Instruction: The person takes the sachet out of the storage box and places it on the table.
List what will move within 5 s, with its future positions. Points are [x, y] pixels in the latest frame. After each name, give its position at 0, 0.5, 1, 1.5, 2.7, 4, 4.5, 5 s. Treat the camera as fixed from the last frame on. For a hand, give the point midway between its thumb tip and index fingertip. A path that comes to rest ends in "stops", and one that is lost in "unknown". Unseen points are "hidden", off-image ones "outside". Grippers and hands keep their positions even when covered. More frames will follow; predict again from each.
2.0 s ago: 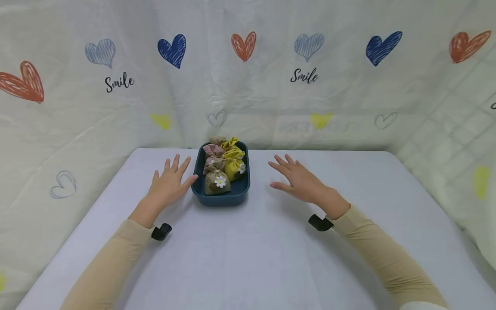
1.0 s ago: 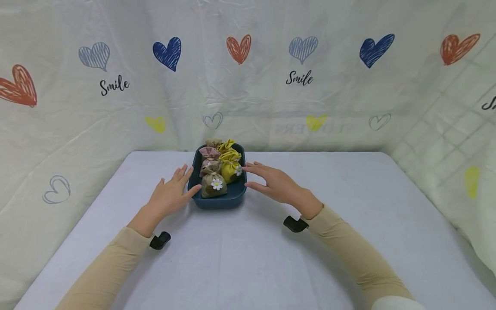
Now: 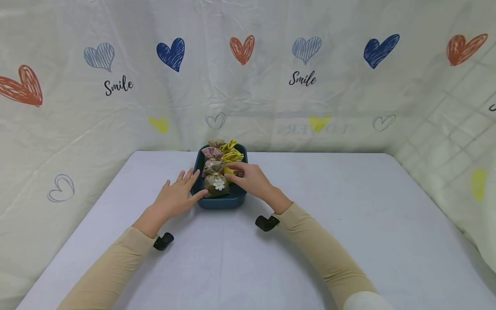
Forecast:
brown sachet with white flower: [216, 183] [216, 183] [216, 183] [216, 183] [216, 182] [219, 180] [222, 176] [228, 172]
right hand: [232, 171] [228, 171] [229, 168] [227, 167] [225, 166] [228, 163] [231, 158] [237, 154]

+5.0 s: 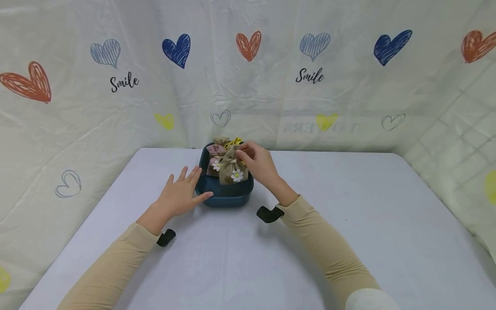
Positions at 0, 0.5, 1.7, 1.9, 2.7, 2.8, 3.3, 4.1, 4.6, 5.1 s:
brown sachet with white flower: [233, 171] [239, 168] [263, 165] [268, 165] [288, 167] [289, 167] [302, 168] [316, 170] [326, 170] [331, 171]
right hand: [243, 152] [249, 149] [278, 147] [282, 148] [304, 150] [305, 150] [319, 151] [334, 154] [344, 154] [351, 156]

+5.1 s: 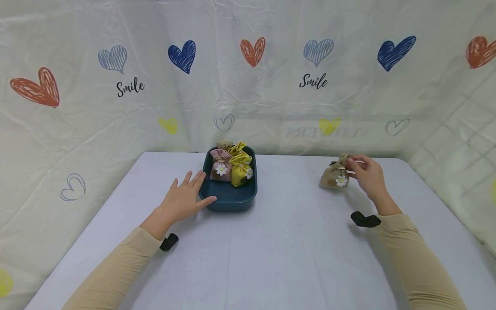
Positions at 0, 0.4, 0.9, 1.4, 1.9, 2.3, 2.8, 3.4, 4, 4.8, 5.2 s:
right hand: [355, 160] [361, 160] [363, 162] [361, 162] [362, 163] [364, 166] [368, 167] [361, 163] [340, 162] [317, 160] [306, 162]

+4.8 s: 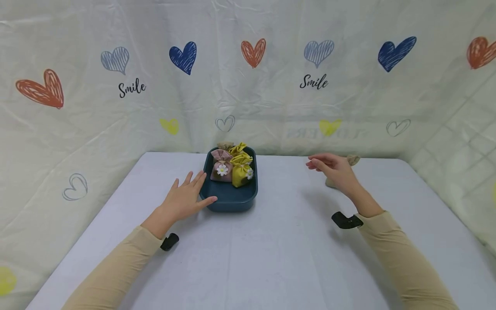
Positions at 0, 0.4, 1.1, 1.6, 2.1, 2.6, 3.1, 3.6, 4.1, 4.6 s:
right hand: [317, 161] [306, 162] [291, 160] [274, 161] [264, 160] [260, 160] [257, 160] [255, 160] stops

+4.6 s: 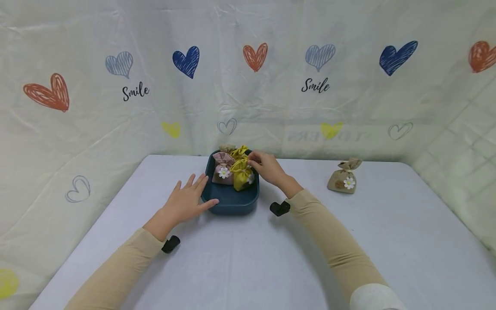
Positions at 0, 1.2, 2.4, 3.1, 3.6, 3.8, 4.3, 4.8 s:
yellow sachet with white flower: [243, 176] [246, 170] [260, 170] [273, 172] [285, 175] [289, 175] [302, 177] [314, 178]
right hand: [253, 162] [256, 152] [270, 152] [285, 154] [298, 156] [303, 156] [318, 158] [330, 160]

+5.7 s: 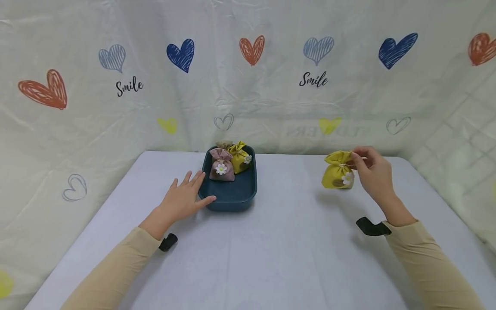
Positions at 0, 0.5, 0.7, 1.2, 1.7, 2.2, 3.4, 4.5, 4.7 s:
yellow sachet with white flower: [338, 173] [351, 175] [359, 174] [373, 174] [377, 177] [376, 176] [375, 181] stops
right hand: [358, 154] [375, 156] [383, 156] [397, 157] [402, 159] [402, 159] [401, 164] stops

